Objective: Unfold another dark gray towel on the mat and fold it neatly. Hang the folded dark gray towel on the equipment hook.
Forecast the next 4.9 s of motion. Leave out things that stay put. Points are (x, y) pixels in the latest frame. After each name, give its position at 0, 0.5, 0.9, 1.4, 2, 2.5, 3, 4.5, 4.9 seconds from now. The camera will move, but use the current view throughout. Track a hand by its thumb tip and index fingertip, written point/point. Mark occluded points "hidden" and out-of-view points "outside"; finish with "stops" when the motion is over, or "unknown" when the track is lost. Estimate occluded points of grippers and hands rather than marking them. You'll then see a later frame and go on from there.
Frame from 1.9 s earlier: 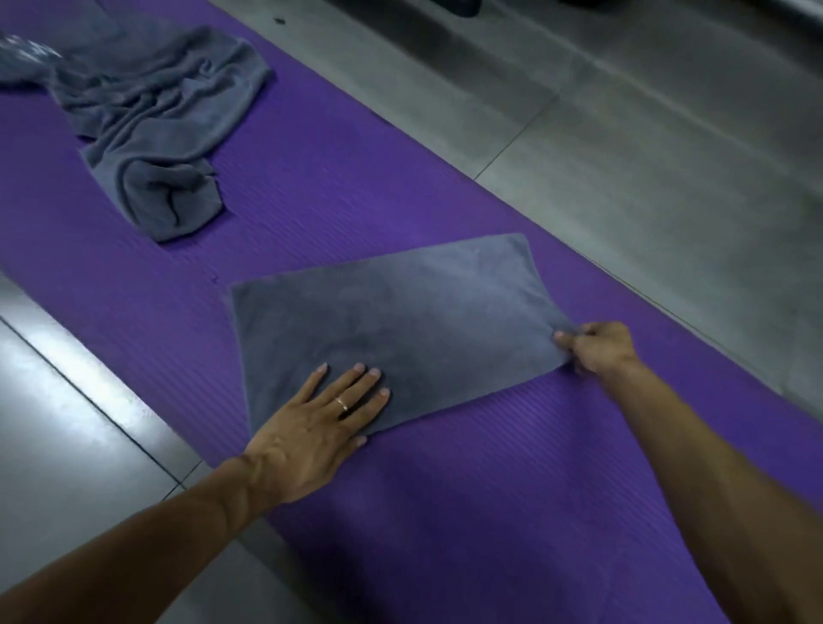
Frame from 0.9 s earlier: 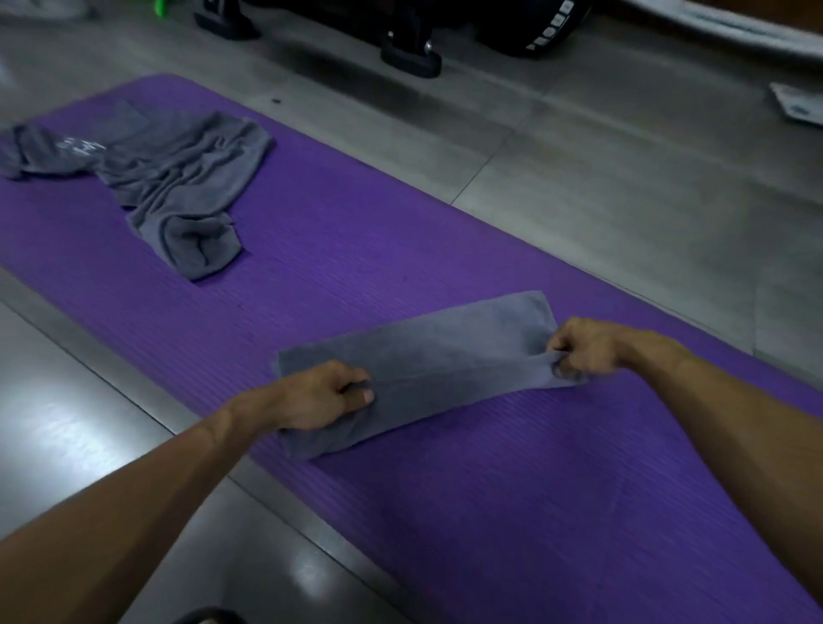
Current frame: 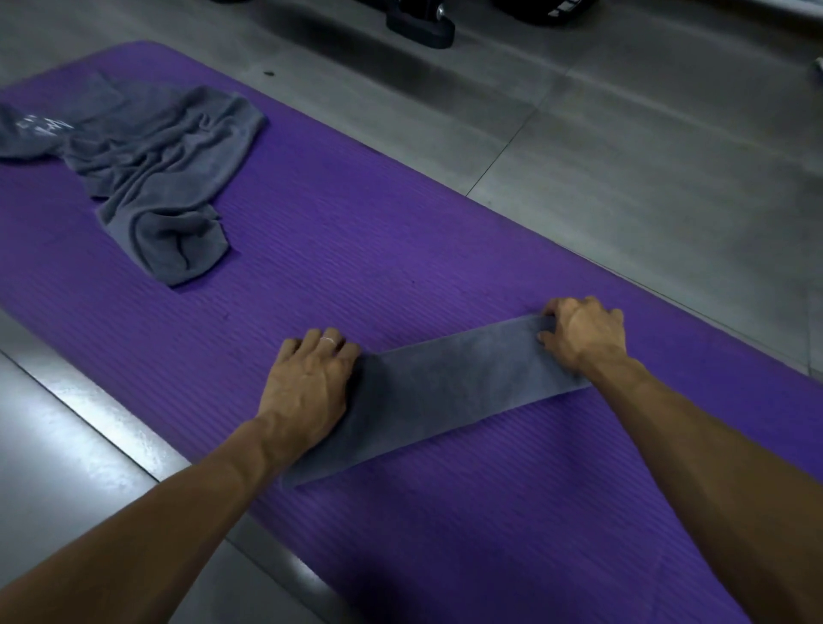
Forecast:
plain dark gray towel: (444, 386) (440, 387) (440, 383) (412, 397) (427, 383) (528, 430) (527, 408) (537, 395) (564, 389)
left hand: (347, 364)/(348, 358) (402, 405)/(393, 357) (401, 408)/(393, 360) (303, 481)/(324, 420) (367, 302)/(395, 346) (502, 453)/(500, 428) (507, 427)/(484, 367) (529, 437)/(531, 388) (526, 393)/(495, 363)
right hand: (543, 325)/(550, 309) (468, 383)/(465, 338) (462, 353)/(466, 314) (470, 369)/(481, 328) (416, 403)/(420, 391) (564, 383)/(571, 374) (561, 356)/(576, 358) (564, 448)/(568, 355) (603, 419)/(632, 391)

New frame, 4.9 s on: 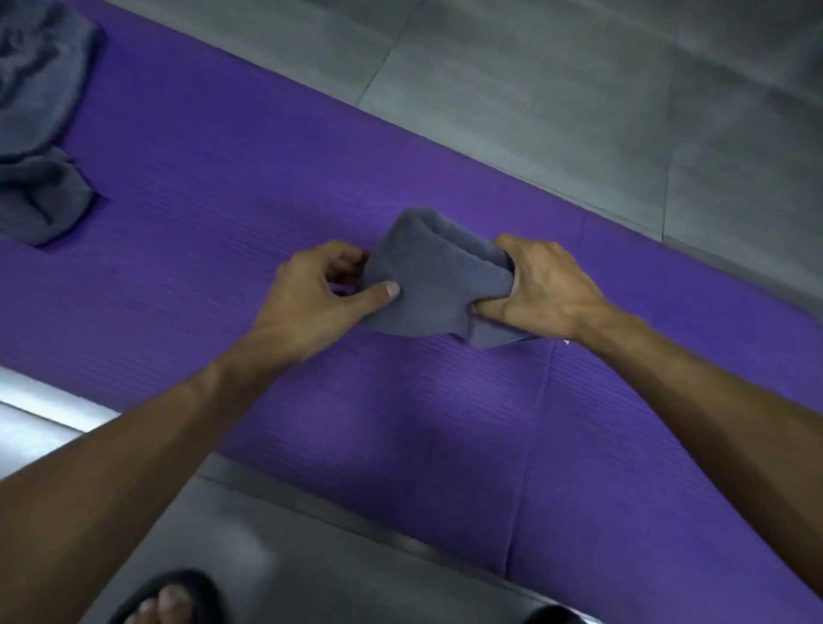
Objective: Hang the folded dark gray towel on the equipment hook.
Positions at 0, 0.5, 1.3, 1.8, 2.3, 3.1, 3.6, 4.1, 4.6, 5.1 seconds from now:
plain dark gray towel: (437, 280) outside hidden hidden hidden hidden hidden hidden hidden hidden

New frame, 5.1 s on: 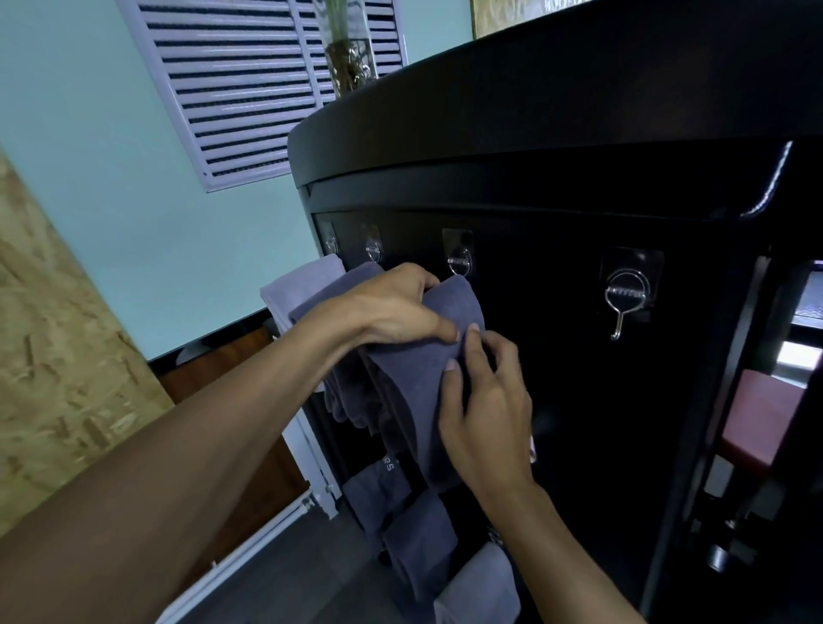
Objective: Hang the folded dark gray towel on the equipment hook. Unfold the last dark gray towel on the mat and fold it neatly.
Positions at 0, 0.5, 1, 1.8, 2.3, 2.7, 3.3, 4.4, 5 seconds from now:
plain dark gray towel: (418, 380) (420, 379) (441, 402) (504, 437) hidden hidden hidden hidden hidden
left hand: (458, 330)/(449, 311) (453, 344)/(453, 311) (408, 365)/(394, 322) outside unknown
right hand: (448, 362)/(472, 322) (417, 360)/(467, 315) (451, 405)/(483, 350) outside unknown

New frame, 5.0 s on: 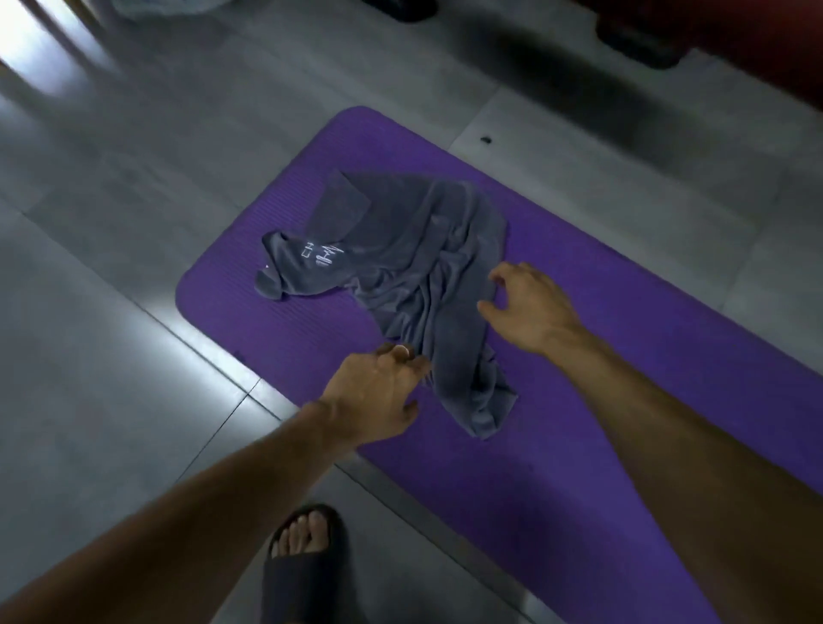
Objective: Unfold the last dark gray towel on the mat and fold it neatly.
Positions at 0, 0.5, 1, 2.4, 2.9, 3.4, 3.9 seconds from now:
dark gray towel with white logo: (411, 268) (408, 260) (452, 285) (552, 355) (610, 359) (624, 395) (617, 408)
left hand: (421, 395)/(430, 353) (481, 357)/(481, 340) (645, 371)/(623, 361) (705, 463)/(723, 430) (814, 444)/outside (731, 528)/(728, 518) (702, 573)/(693, 555)
right hand: (478, 302)/(490, 277) (503, 357)/(506, 354) (705, 434)/(692, 427) (819, 533)/(819, 544) outside outside (780, 610)/(796, 606)

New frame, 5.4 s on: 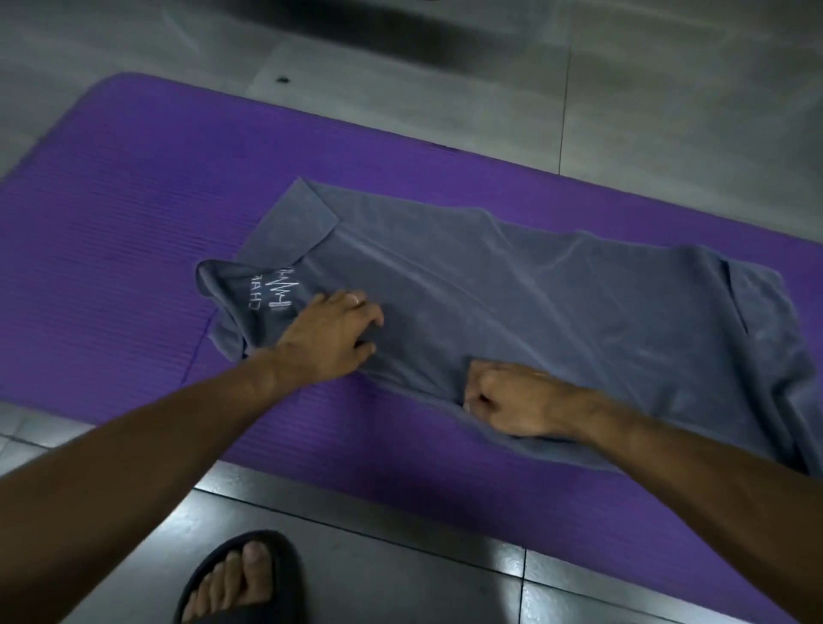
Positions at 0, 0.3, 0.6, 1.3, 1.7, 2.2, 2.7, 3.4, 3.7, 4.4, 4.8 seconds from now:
dark gray towel with white logo: (527, 315) (493, 310) (485, 301) (397, 339) (335, 321) (275, 297) (271, 299) (344, 305) (411, 309) (457, 312) (536, 338)
left hand: (364, 353)/(369, 326) (299, 374)/(300, 347) (287, 337)/(297, 310) (197, 354)/(189, 355) (117, 355)/(121, 356) (62, 321)/(57, 324) (156, 323)/(135, 297) (275, 271)/(270, 237) (396, 251)/(386, 212) (557, 340)/(520, 297) (762, 450)/(723, 443)
right hand: (465, 402)/(470, 411) (352, 406)/(363, 370) (366, 351)/(357, 351) (279, 249)/(276, 243) (214, 204)/(226, 189) (189, 143)/(211, 138) (168, 177)/(180, 144) (299, 193)/(304, 164) (453, 247)/(459, 221) (589, 275)/(589, 237) (749, 368)/(744, 359)

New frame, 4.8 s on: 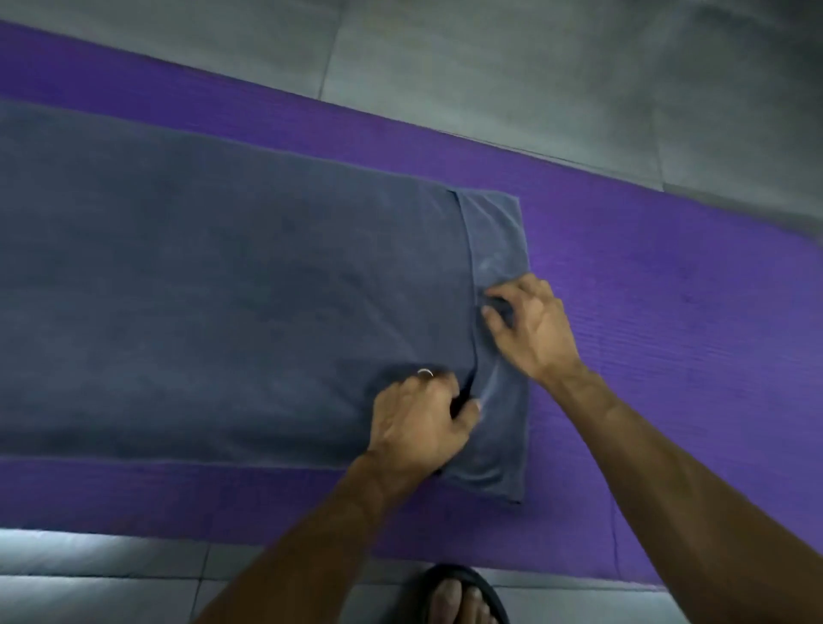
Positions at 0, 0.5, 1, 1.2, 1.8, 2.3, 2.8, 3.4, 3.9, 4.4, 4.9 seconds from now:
dark gray towel with white logo: (238, 296) (241, 313) (228, 314) (227, 318) (269, 316) (263, 307) (269, 315) (291, 316) (277, 318) (161, 296) outside
left hand: (477, 394)/(453, 390) (398, 458)/(384, 451) (370, 475)/(370, 478) (414, 481)/(401, 470) (470, 392)/(454, 361) (470, 387)/(463, 375) (478, 393)/(482, 353) (535, 392)/(506, 381) (482, 367)/(492, 373) (346, 358)/(337, 365) outside
right hand: (485, 307)/(490, 298) (483, 443)/(495, 441) (493, 484)/(494, 483) (492, 500)/(495, 496) (512, 301)/(508, 293) (478, 276)/(463, 271) (472, 289)/(463, 265) (533, 242)/(510, 202) (523, 261)/(496, 238) (423, 186)/(414, 186) (136, 75)/(152, 71)

